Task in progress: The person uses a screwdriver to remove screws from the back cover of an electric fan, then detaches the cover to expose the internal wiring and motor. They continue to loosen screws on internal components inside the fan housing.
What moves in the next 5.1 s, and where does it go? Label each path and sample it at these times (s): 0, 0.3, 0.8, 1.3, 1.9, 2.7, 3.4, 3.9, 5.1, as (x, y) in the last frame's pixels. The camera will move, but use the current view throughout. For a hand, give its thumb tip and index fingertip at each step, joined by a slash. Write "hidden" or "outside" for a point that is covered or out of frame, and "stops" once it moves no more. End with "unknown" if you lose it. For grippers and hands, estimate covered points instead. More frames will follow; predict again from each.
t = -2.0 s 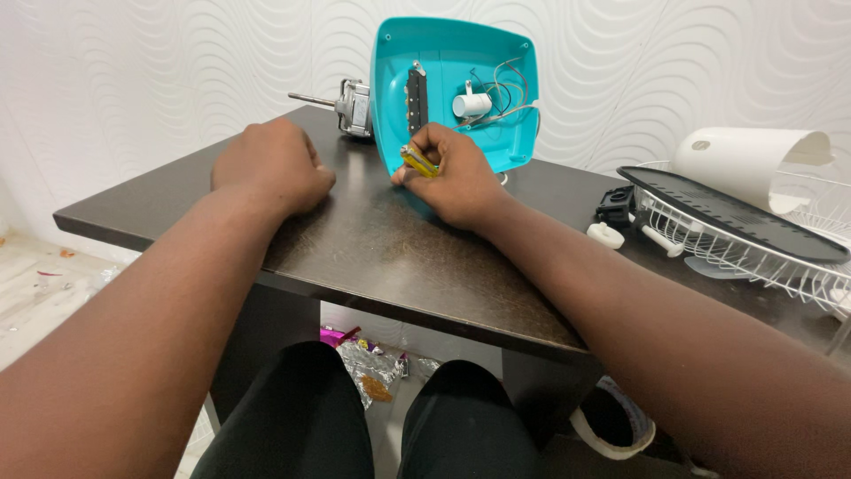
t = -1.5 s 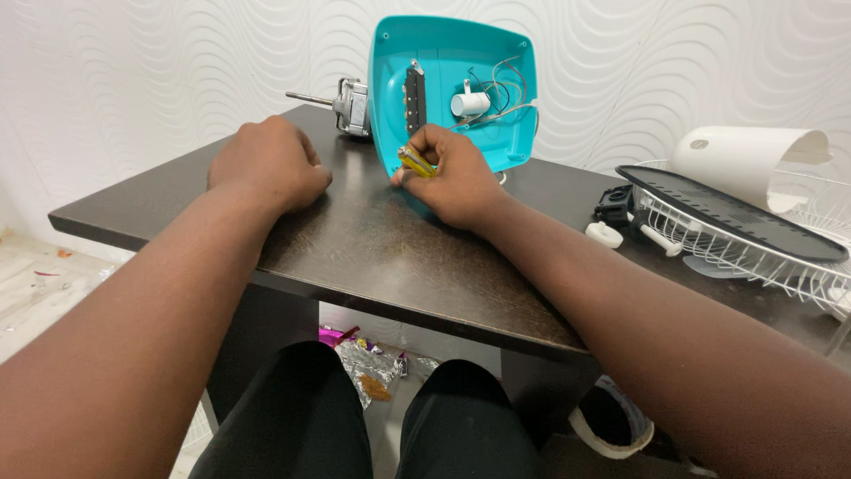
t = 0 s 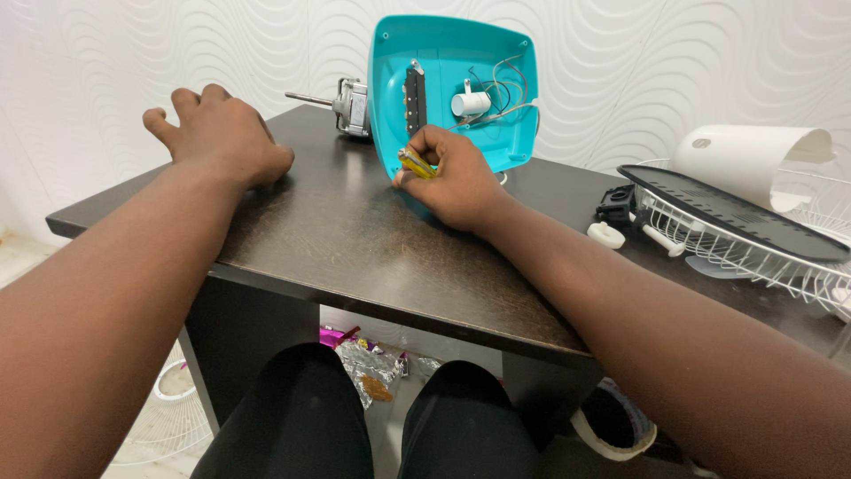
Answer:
yellow-handled screwdriver: (419, 164) (422, 157) (473, 128) (486, 81) (485, 61) (473, 39) (484, 61) (477, 66) (477, 66)
black push-button switch assembly: (415, 100) (415, 100) (411, 105) (426, 110) stops
left hand: (270, 163)/(251, 155) (288, 160)/(267, 151) (415, 106)/(372, 82) (432, 116)/(416, 100) stops
right hand: (399, 182)/(412, 164) (401, 171)/(417, 158) (466, 91)/(450, 137) (464, 85)/(478, 81) (462, 62)/(477, 61) (446, 28)/(455, 42) (455, 44)/(481, 84) (452, 73)/(454, 62) (438, 56)/(464, 75)

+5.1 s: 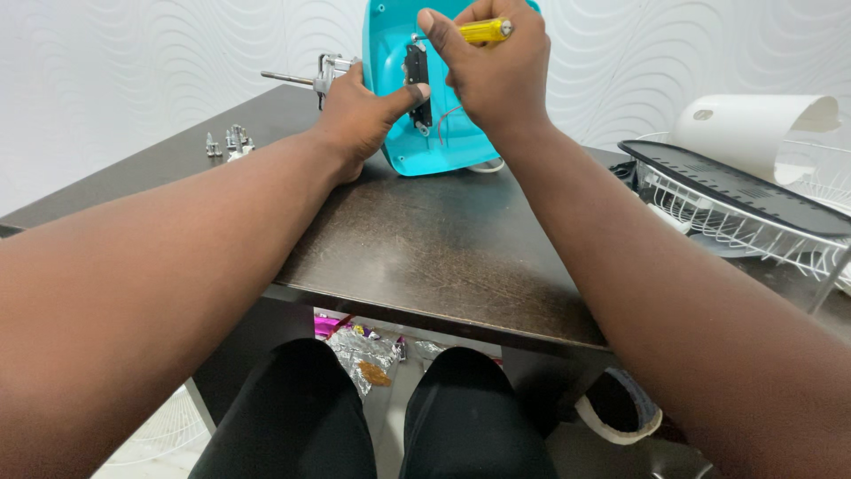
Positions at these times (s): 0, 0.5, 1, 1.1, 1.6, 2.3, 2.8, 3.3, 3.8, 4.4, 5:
yellow-handled screwdriver: (471, 32) (496, 10) (444, 28) (441, 28) (441, 32) (448, 32) (443, 27) (446, 26) (448, 29) (447, 33) (449, 49)
right hand: (429, 21)/(457, 43) outside/(473, 18) (420, 33)/(443, 46) (422, 35)/(441, 43) (424, 32)/(441, 35) (429, 39)/(447, 44) (424, 32)/(432, 20) (419, 30)/(440, 26) (429, 38)/(442, 27) (430, 36)/(440, 37) (428, 44)/(438, 45)

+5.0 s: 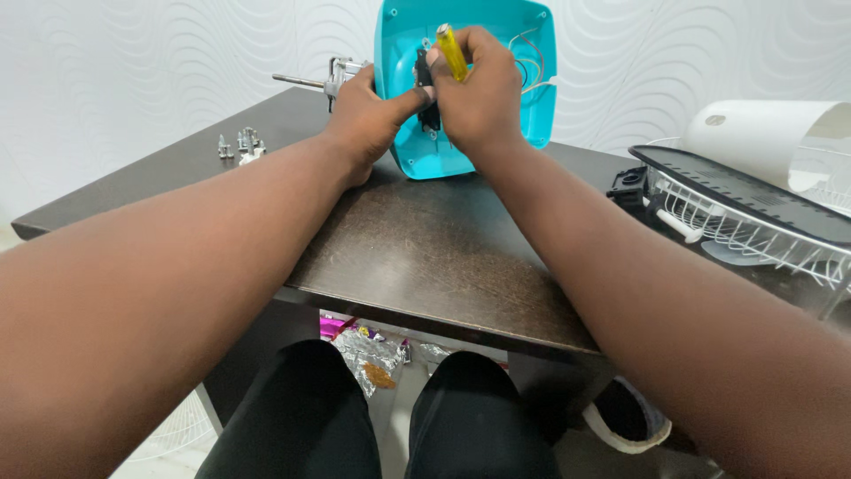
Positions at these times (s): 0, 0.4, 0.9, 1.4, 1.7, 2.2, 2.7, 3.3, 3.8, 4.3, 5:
yellow-handled screwdriver: (455, 57) (436, 71) (416, 79) (409, 88) (387, 101) (364, 128) (362, 130) (360, 132) (363, 130) (364, 130) (429, 87)
black push-button switch assembly: (425, 90) (421, 88) (414, 85) (406, 80) stops
left hand: (431, 95)/(414, 79) (400, 77)/(391, 66) (371, 58)/(367, 63) (366, 76)/(365, 87) (321, 66)/(313, 67) (245, 120)/(234, 119) (245, 131)/(237, 126) (245, 133)/(237, 131) (242, 126)/(234, 126) (203, 113)/(227, 108) (395, 62)/(375, 55)
right hand: (434, 53)/(444, 54) (415, 61)/(428, 59) (387, 67)/(401, 70) (376, 92)/(383, 94) (357, 108)/(364, 100) (337, 139)/(342, 132) (337, 141)/(342, 136) (337, 145)/(343, 139) (339, 143)/(344, 138) (341, 141)/(346, 135) (407, 78)/(420, 77)

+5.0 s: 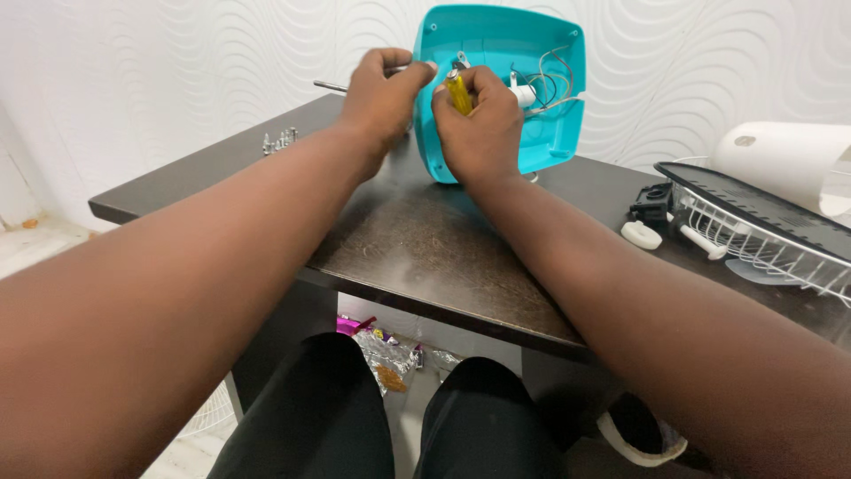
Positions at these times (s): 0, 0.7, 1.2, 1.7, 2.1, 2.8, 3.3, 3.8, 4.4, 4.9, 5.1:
yellow-handled screwdriver: (460, 96) (493, 89) (495, 89) (491, 100) (491, 109) (491, 112) (499, 111) (511, 114) (568, 124) (595, 125) (613, 130)
black push-button switch assembly: (460, 67) (457, 98) (459, 98) (458, 100) (456, 99) (458, 97) (463, 98) (473, 101) (514, 113) (537, 120) (551, 125)
left hand: (427, 71)/(408, 64) (442, 113)/(429, 91) (444, 112)/(427, 91) (442, 115)/(422, 88) (438, 119)/(421, 90) (443, 119)/(418, 86) (435, 117)/(408, 76) (437, 114)/(405, 61) (439, 116)/(409, 34) (525, 131)/(524, 75) (545, 117)/(537, 82)
right hand: (439, 86)/(451, 86) (470, 89)/(470, 95) (471, 91)/(466, 100) (471, 102)/(467, 119) (463, 118)/(468, 117) (462, 122)/(468, 123) (468, 118)/(470, 125) (481, 115)/(481, 127) (529, 131)/(527, 138) (556, 134)/(553, 142) (569, 135)/(567, 144)

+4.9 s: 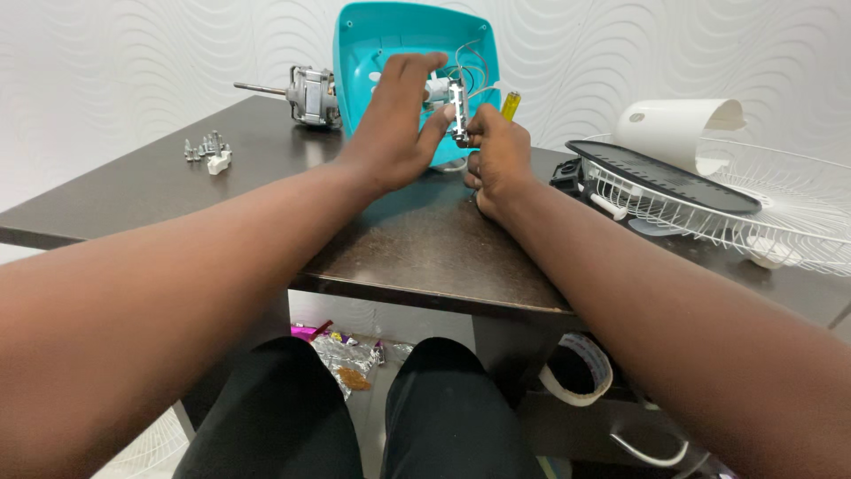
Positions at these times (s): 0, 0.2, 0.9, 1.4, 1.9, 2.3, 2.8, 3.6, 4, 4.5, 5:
yellow-handled screwdriver: (509, 109) (525, 113) (584, 118) (660, 129) (659, 126) (662, 133) (650, 134) (513, 101) (497, 113) (517, 81) (490, 74)
black push-button switch assembly: (455, 106) (469, 110) (541, 106) (620, 119) (655, 135) (684, 149) (670, 155) (648, 165) stops
left hand: (445, 117)/(439, 63) (463, 103)/(452, 69) (526, 95)/(518, 84) (594, 109)/(587, 107) (626, 128)/(624, 122) (634, 140)/(636, 136) (621, 135)/(616, 135) (450, 119)/(448, 118) (438, 99)/(445, 59) (441, 98)/(437, 88) (447, 70)/(452, 92)
right hand: (475, 119)/(473, 128) (487, 120)/(486, 128) (547, 108)/(538, 126) (622, 124)/(605, 133) (626, 117)/(611, 131) (628, 122)/(640, 140) (617, 128)/(663, 111) (538, 63)/(502, 97) (507, 79)/(482, 85) (502, 67)/(500, 73) (467, 64)/(479, 64)

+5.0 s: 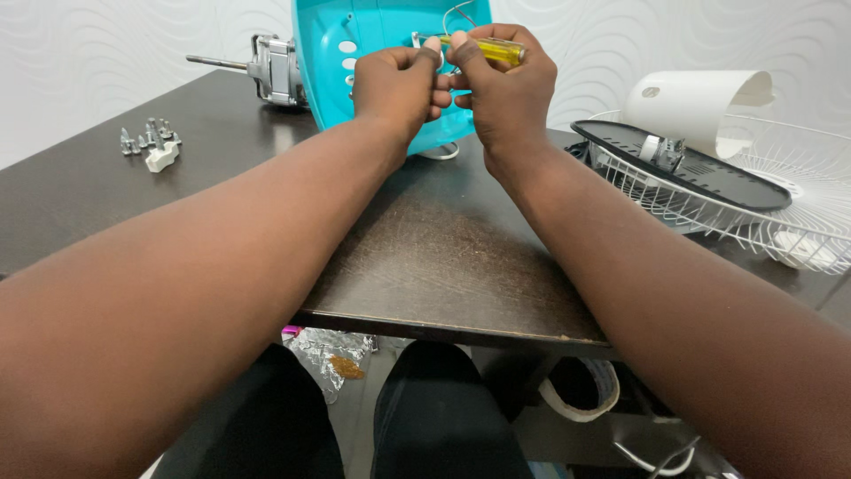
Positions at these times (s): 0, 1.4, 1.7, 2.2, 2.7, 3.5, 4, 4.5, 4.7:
yellow-handled screwdriver: (484, 49) (469, 39) (474, 45) (476, 46) (475, 40) (479, 20) (488, 17) (472, 26) (478, 34)
left hand: (435, 45)/(441, 71) (420, 71)/(405, 56) (419, 73)/(406, 55) (421, 76)/(395, 55) (420, 72)/(399, 54) (423, 73)/(400, 53) (431, 75)/(413, 62) stops
right hand: (458, 38)/(471, 38) (447, 38)/(454, 28) (448, 33)/(453, 33) (453, 26)/(466, 43) (450, 24)/(471, 48) (446, 1)/(469, 21) outside/(477, 24) (437, 30)/(445, 23) (444, 34)/(442, 32)

